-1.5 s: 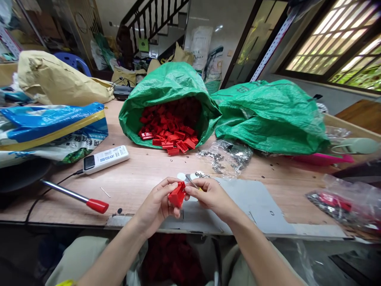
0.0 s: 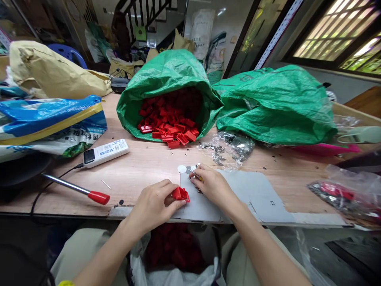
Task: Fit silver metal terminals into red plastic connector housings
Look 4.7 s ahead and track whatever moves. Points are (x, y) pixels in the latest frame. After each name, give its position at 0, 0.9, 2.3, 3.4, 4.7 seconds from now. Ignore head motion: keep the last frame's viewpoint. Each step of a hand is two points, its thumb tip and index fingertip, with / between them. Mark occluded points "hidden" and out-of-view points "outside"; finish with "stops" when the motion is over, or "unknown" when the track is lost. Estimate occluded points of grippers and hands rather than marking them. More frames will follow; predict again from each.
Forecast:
small yellow-handled screwdriver: (197, 176) (199, 188) (199, 187) (196, 191) (204, 205)
left hand: (183, 200)/(180, 194) (181, 199)/(182, 191) (179, 201)/(175, 199) (177, 200)/(171, 202) (180, 203)/(185, 196)
right hand: (195, 177)/(191, 179) (200, 190)/(195, 192) (183, 186)/(189, 192) (182, 188)/(183, 193) (196, 204)/(188, 201)

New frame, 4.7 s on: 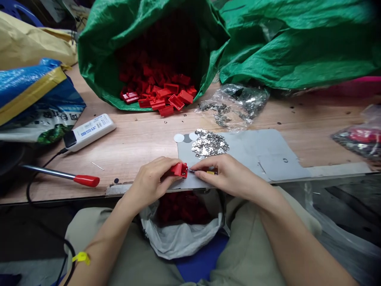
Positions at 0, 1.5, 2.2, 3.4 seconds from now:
red plastic connector housing: (180, 170) (180, 170) (180, 171) (162, 168)
left hand: (179, 174)/(183, 166) (180, 175)/(184, 166) (180, 174)/(185, 168) (164, 153)/(167, 171)
right hand: (197, 173)/(188, 171) (197, 173)/(189, 177) (195, 173)/(192, 177) (181, 172)/(167, 159)

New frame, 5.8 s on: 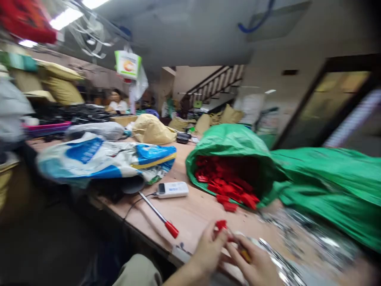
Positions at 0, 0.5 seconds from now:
red plastic connector housing: (222, 227) (226, 237)
left hand: (226, 228)/(228, 227) (235, 237)/(230, 238)
right hand: (229, 242)/(225, 241) (293, 239)/(289, 241)

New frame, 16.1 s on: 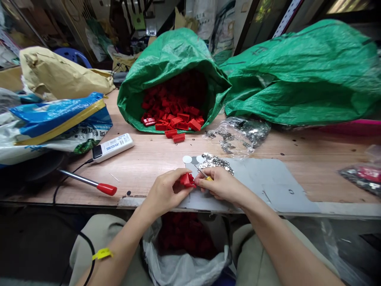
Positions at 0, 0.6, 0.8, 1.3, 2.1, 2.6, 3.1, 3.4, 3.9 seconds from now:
small yellow-handled screwdriver: (207, 177) (207, 188) (206, 185) (205, 187) (205, 185) (207, 187) (205, 186) (204, 186) (209, 188)
left hand: (189, 187)/(191, 176) (190, 189)/(193, 181) (190, 189)/(195, 181) (191, 189)/(195, 180) (191, 189)/(195, 180) (192, 188)/(197, 182) (191, 189)/(195, 181) (192, 189)/(196, 182) (191, 188)/(197, 184)
right hand: (193, 180)/(196, 185) (205, 188)/(204, 190) (205, 187)/(203, 187) (206, 188)/(205, 189) (206, 188)/(206, 190) (205, 187)/(206, 192) stops

